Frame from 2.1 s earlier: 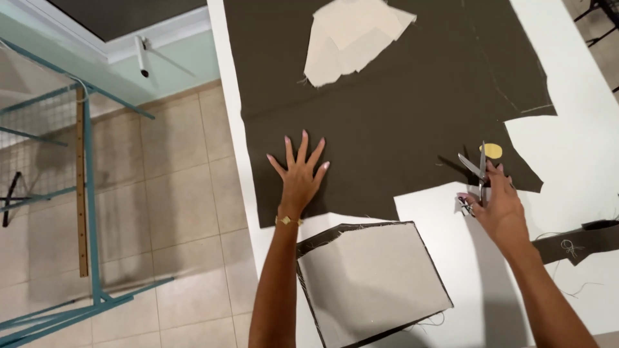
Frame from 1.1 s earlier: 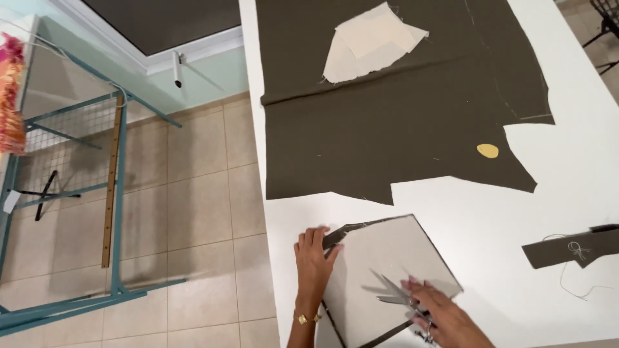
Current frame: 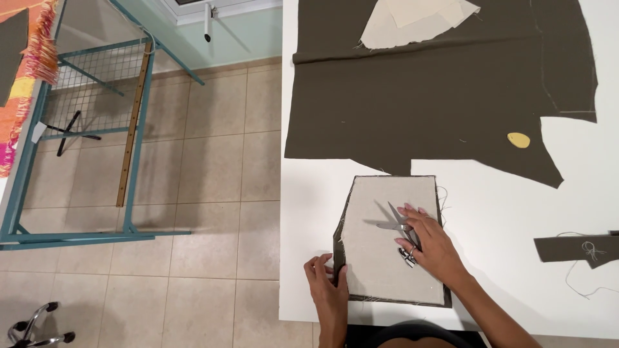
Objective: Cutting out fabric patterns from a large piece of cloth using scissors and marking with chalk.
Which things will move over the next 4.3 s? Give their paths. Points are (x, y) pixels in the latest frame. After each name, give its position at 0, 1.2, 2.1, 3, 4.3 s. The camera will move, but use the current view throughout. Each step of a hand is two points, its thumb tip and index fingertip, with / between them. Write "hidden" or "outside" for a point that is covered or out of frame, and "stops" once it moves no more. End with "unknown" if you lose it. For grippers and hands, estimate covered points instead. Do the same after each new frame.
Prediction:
metal scissors: (404, 231) (520, 224) stops
olive panel with beige pattern backing: (392, 240) (387, 246) (346, 244) (343, 245) (339, 246)
plain olive fabric panel: (339, 244) (434, 249) (441, 241) (521, 188) (456, 241)
left hand: (343, 269)/(333, 257) (354, 246)/(347, 254) (371, 256)/(371, 253) (381, 263)/(375, 237) (374, 263)/(370, 238)
right hand: (396, 241)/(403, 228) (500, 251)/(493, 226) (488, 274)/(494, 257) (504, 267)/(493, 228) (438, 258)/(441, 229)

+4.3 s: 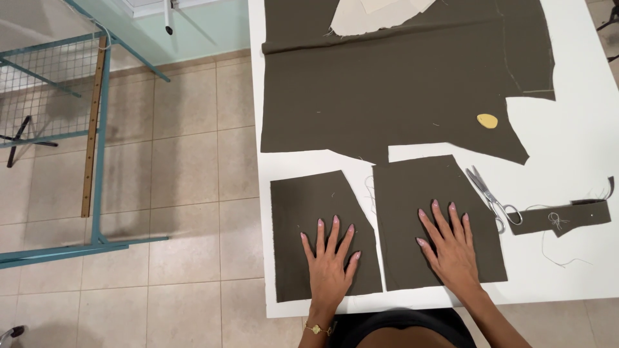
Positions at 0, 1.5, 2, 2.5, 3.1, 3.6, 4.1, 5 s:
olive panel with beige pattern backing: (323, 237) (322, 236) (333, 237) (331, 237) (273, 208) (275, 205) (276, 210) (317, 227)
plain olive fabric panel: (435, 222) (435, 223) (434, 222) (430, 215) (336, 239) (339, 239) (343, 237) (338, 233)
left hand: (359, 251)/(353, 226) (292, 249)/(273, 238) (303, 254)/(288, 246) (295, 248)/(287, 238) (285, 242)/(276, 266) (290, 243)/(275, 266) (290, 244)/(295, 251) (288, 240)/(293, 247)
right hand: (420, 240)/(421, 212) (383, 230)/(388, 209) (471, 258)/(488, 253) (461, 234)/(477, 215) (339, 259)/(343, 256) (375, 242)/(384, 222) (379, 231)/(385, 219) (376, 228)/(386, 229)

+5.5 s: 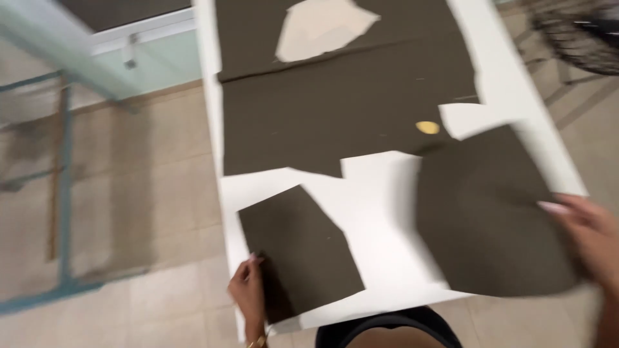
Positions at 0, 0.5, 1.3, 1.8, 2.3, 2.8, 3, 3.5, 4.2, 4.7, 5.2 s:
metal scissors: (437, 201) (437, 201) (437, 201) (437, 201) (437, 201) (432, 193) (426, 192) (413, 202) (385, 206) stops
large olive cloth: (346, 82) (346, 82) (346, 82) (346, 82) (346, 82) (331, 62) (333, 62) (341, 71) (333, 73) stops
olive panel with beige pattern backing: (300, 253) (299, 250) (308, 260) (309, 257) (306, 259) (290, 237) stops
plain olive fabric panel: (493, 213) (507, 211) (510, 212) (510, 212) (510, 212) (510, 212) (510, 212) (510, 212) (510, 212) (511, 210) (535, 199)
small beige pattern piece: hidden hidden hidden hidden hidden (323, 16) (323, 16) (323, 16) (323, 16) (334, 12) (412, 66)
left hand: (252, 257)/(262, 261) (271, 264)/(244, 258) (277, 270)/(260, 255) (278, 269)/(260, 255) (277, 269)/(250, 250) (328, 182)/(319, 158) (344, 169)/(335, 146) (350, 181)/(342, 156) (332, 54)/(332, 40) (330, 32)/(318, 14) (426, 102)/(410, 83)
right hand: (504, 199)/(502, 191) (526, 199)/(530, 187) (368, 243)/(367, 220) (369, 241)/(369, 226) (366, 241)/(367, 223) (432, 202)/(439, 192) (431, 203)/(433, 195) (414, 213)/(415, 199) (411, 201)/(415, 184) (519, 228)/(553, 203) (580, 202)/(585, 203)

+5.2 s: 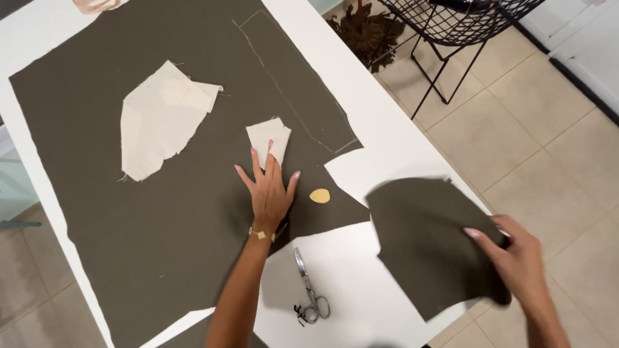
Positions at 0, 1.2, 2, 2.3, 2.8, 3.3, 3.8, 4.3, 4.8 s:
plain olive fabric panel: (435, 242) (381, 298) (381, 298) (381, 298) (381, 298) (381, 298) (381, 298) (381, 298) (386, 288)
small beige pattern piece: (268, 141) (266, 321) outside outside (393, 320) (399, 325) (392, 329) (389, 324) (396, 326)
narrow olive fabric strip: hidden (424, 195) (396, 166) stops
left hand: (299, 172)/(276, 155) outside/(263, 337) outside outside outside (390, 346)/(362, 336) outside/(345, 338) (366, 343)/(340, 332) (361, 322)/(326, 322)
right hand: (474, 232)/(481, 229) (420, 221)/(414, 197) (398, 333)/(390, 305) (398, 333)/(390, 304) (421, 307)/(407, 272) (420, 302)/(401, 275) (417, 315)/(398, 286) (416, 314)/(397, 284) (431, 309)/(424, 259)

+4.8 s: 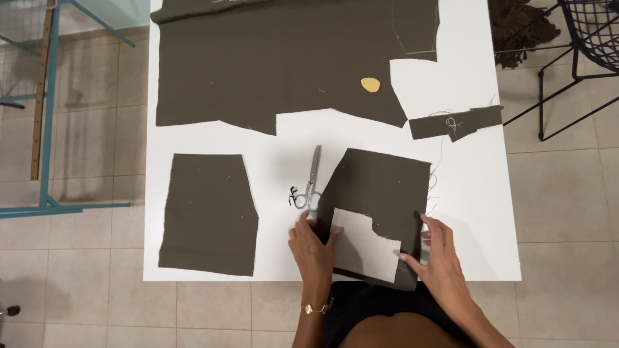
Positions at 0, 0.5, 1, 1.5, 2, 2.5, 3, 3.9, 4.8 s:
plain olive fabric panel: (375, 213) (376, 217) (392, 204) (391, 207) (396, 212) (397, 224) (392, 223) (397, 213) (392, 212)
small beige pattern piece: (364, 246) (366, 249) (415, 230) (391, 240) (393, 238) (396, 232) (393, 228) hidden hidden
left hand: (337, 229)/(309, 212) (334, 219)/(322, 209) (370, 245)/(362, 235) (348, 223)/(342, 206) (351, 222)/(347, 203) (346, 215)/(344, 221) (363, 227)/(345, 210) (339, 244)/(365, 240) (360, 204)/(351, 197)
right hand: (402, 255)/(424, 214) (407, 240)/(413, 206) (425, 182)/(423, 151) (421, 200)/(416, 186) (434, 204)/(431, 194) (428, 181)/(427, 176) (419, 201)/(427, 173) (475, 215)/(434, 205) (430, 206)/(436, 185)

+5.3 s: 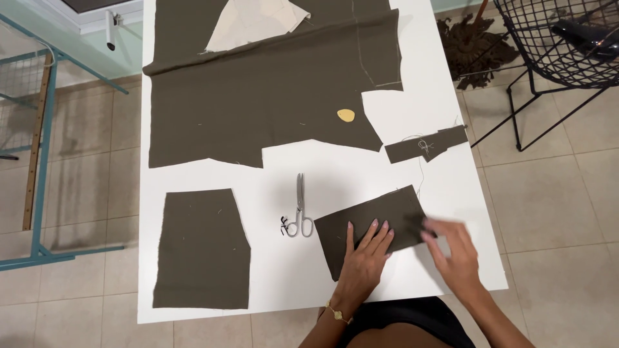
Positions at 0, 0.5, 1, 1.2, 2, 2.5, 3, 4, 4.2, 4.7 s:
plain olive fabric panel: (372, 230) (354, 220) (382, 228) (387, 230) (360, 235) (362, 246) (353, 237) stops
small beige pattern piece: hidden (379, 234) (477, 213) (544, 217) (383, 217) (361, 216) (384, 198) (415, 233) stops
left hand: (389, 251)/(392, 231) (361, 225)/(368, 215) (398, 260)/(393, 229) (411, 259)/(397, 228) (371, 261)/(363, 244) (362, 272)/(362, 259) (345, 271)/(349, 261) (339, 241)/(327, 217) (337, 239)/(324, 215) (333, 235)/(327, 213)
right hand: (422, 237)/(423, 224) (383, 230)/(398, 208) (494, 218)/(501, 217) (542, 221)/(546, 222) (380, 200)/(403, 201) (355, 199)/(379, 194) (392, 182)/(387, 176) (367, 253)/(371, 218) (365, 258)/(372, 219) (366, 259)/(372, 219)

